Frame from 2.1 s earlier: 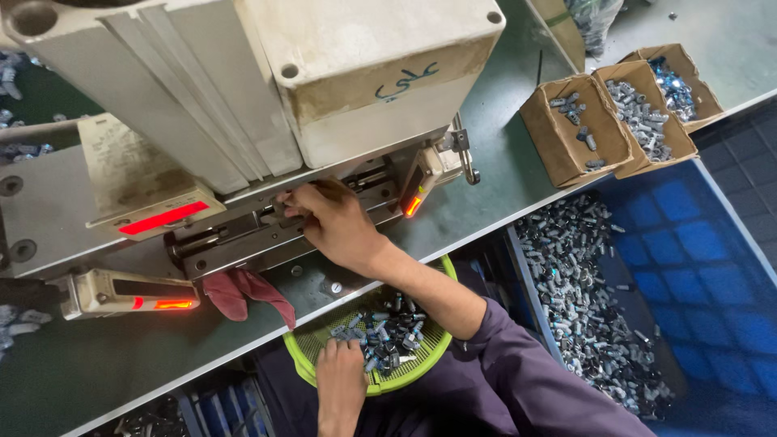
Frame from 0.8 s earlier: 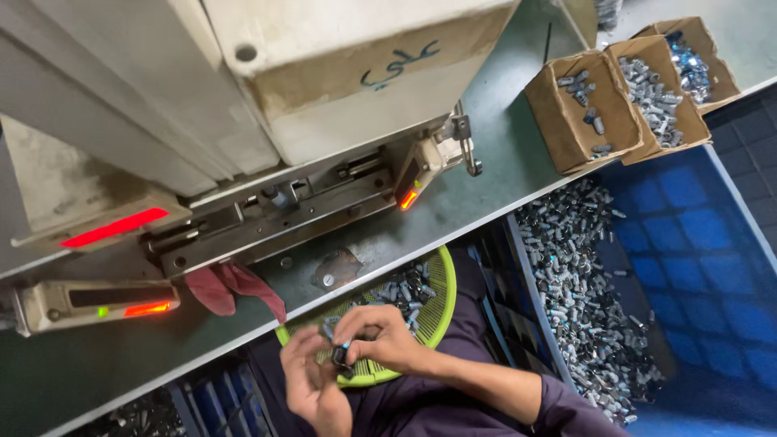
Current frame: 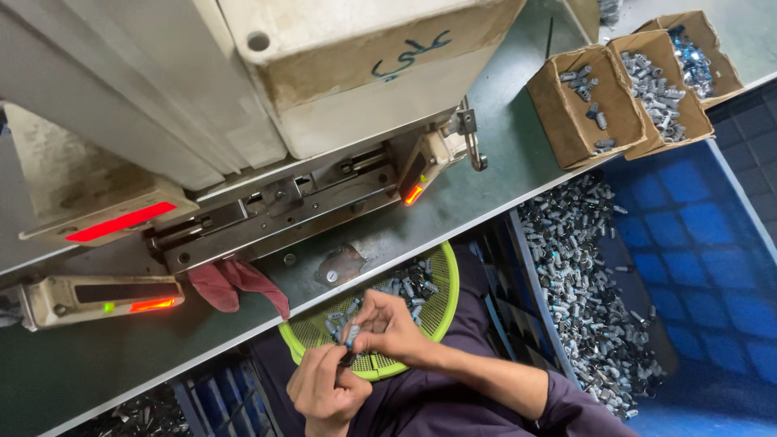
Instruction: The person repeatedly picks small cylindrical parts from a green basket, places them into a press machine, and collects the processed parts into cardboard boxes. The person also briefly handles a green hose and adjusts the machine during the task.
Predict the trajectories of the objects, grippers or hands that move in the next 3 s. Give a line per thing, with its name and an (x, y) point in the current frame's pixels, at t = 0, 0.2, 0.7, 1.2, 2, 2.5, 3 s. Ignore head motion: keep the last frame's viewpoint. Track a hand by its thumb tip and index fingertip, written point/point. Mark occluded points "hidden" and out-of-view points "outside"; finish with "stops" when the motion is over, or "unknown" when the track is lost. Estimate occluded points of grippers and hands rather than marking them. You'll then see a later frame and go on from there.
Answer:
small grey lock cylinder: (352, 335) (372, 278) (290, 190) (282, 191) hidden hidden hidden
small grey lock cylinder: hidden hidden hidden hidden (341, 333) (354, 301) (279, 191)
black-headed key: (346, 357) (291, 414) hidden hidden hidden hidden hidden
black-headed key: hidden hidden (263, 326) (244, 372) (319, 349) hidden hidden
left hand: (331, 362)/(337, 348) (323, 390)/(306, 378) (288, 287)/(285, 307) (260, 326)/(271, 335) (331, 346)/(323, 335) (273, 416)/(274, 401) (292, 283)/(293, 293)
right hand: (356, 340)/(362, 320) (370, 282)/(384, 267) (310, 206)/(291, 191) (326, 315)/(322, 324) (347, 329)/(344, 318) (353, 304)/(366, 287) (304, 205)/(280, 190)

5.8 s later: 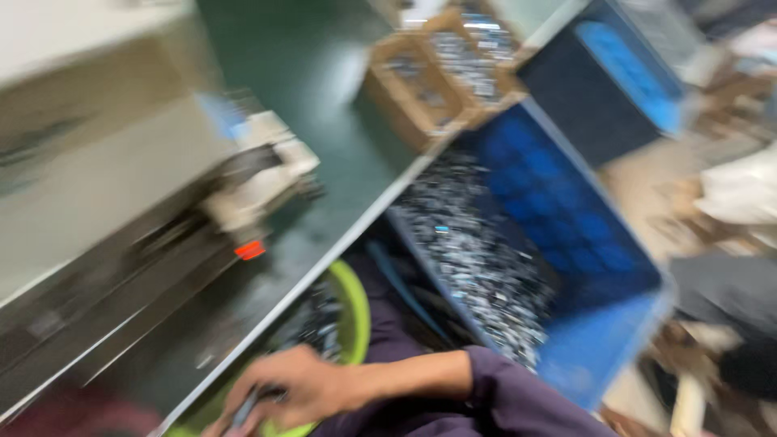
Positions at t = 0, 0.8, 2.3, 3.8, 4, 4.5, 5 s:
small grey lock cylinder: hidden hidden (259, 394) (126, 262) hidden hidden hidden
left hand: (238, 397)/(238, 403) (177, 380)/(170, 430) (248, 422)/(230, 421) (177, 394)/(184, 396) (259, 382)/(264, 386) (291, 399)/(265, 384) (261, 402)/(241, 402)
right hand: (263, 413)/(243, 404) (155, 264)/(122, 273) (276, 380)/(270, 357) (314, 383)/(289, 370) (342, 360)/(323, 358) (311, 376)/(302, 369) (292, 383)/(286, 368)

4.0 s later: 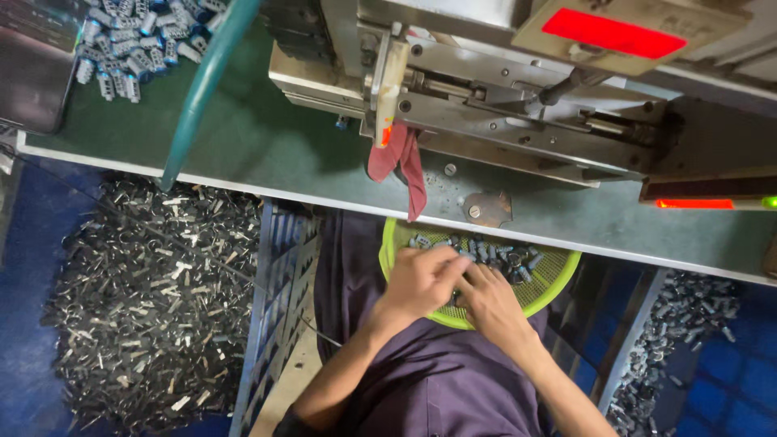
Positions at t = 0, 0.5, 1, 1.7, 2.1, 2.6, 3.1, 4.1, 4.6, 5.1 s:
small grey lock cylinder: hidden hidden (457, 278) (452, 276) (506, 231) (499, 174) (492, 107) hidden hidden hidden
small grey lock cylinder: hidden hidden hidden hidden hidden hidden (428, 286) (485, 222) (505, 99) (513, 103)
left hand: (468, 262)/(462, 267) (462, 294)/(461, 266) (454, 274)/(449, 259) (438, 291)/(442, 288) (434, 282)/(435, 278) (411, 296)/(420, 300) (400, 293)/(400, 281) (355, 338)/(379, 316) (424, 283)/(429, 268) (433, 276)/(431, 269)
right hand: (468, 305)/(460, 288) (460, 292)/(464, 282) (457, 283)/(466, 270) (448, 286)/(459, 266) (504, 229)/(529, 220) (533, 131)/(548, 94) (426, 296)/(420, 260) (479, 226)/(508, 217) (518, 123)/(525, 99) (505, 202)/(507, 206)

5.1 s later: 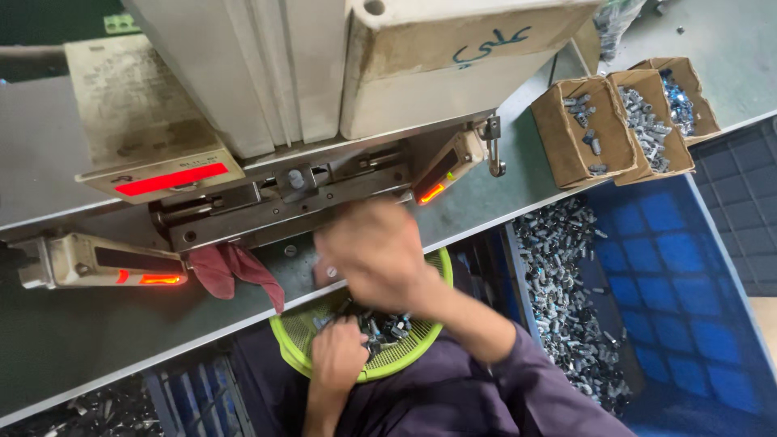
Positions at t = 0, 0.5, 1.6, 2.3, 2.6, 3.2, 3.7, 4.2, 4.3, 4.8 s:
small grey lock cylinder: hidden (324, 335) (338, 331) (284, 183) (290, 181) (303, 177) hidden hidden hidden hidden
black-headed key: hidden hidden hidden (269, 304) (274, 303) (255, 346) (312, 340) (311, 350) (309, 359) hidden
left hand: (361, 336)/(356, 330) (321, 344)/(321, 324) (318, 347)/(327, 334) (285, 275)/(274, 307) (289, 274)/(275, 306) (277, 307)/(270, 341) (327, 329)/(338, 320) (342, 327)/(333, 324) (338, 342)/(329, 340) (277, 314)/(276, 317)
right hand: (332, 257)/(327, 263) (340, 350)/(333, 319) (342, 335)/(348, 320) (305, 195)/(293, 192) (326, 191)/(308, 175) (349, 349)/(332, 348) (362, 313)/(347, 306) (359, 319)/(364, 304) (363, 315)/(370, 298) (337, 199)/(331, 189)

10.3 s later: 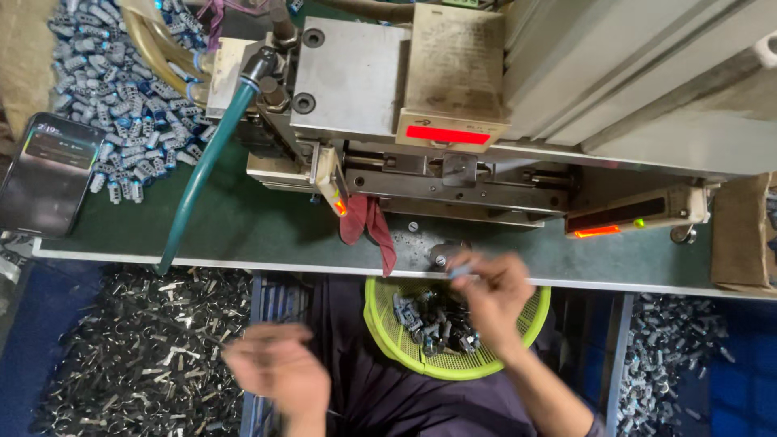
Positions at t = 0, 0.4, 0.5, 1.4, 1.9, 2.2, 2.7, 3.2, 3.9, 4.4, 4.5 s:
small grey lock cylinder: (460, 272) (462, 194) (463, 169) hidden hidden hidden hidden hidden hidden hidden hidden
small grey lock cylinder: hidden hidden hidden hidden hidden (444, 314) (452, 308) (456, 252) (460, 170) hidden hidden
left hand: (271, 342)/(258, 331) (271, 344)/(286, 336) (308, 336)/(319, 330) (391, 332)/(387, 327) (421, 329)/(420, 310) (413, 320)/(407, 312) (427, 316)/(422, 310) (397, 255)/(390, 265) (395, 253)/(384, 266) (426, 320)/(411, 328) (423, 318)/(409, 315)
right hand: (460, 273)/(481, 273) (481, 173)/(476, 164) (483, 173)/(477, 170) (433, 328)/(426, 301) (443, 331)/(436, 323) (433, 319)/(441, 306) (433, 323)/(448, 305) (464, 209)/(474, 200) (449, 274)/(437, 281) (404, 330)/(402, 310) (412, 320)/(410, 307)

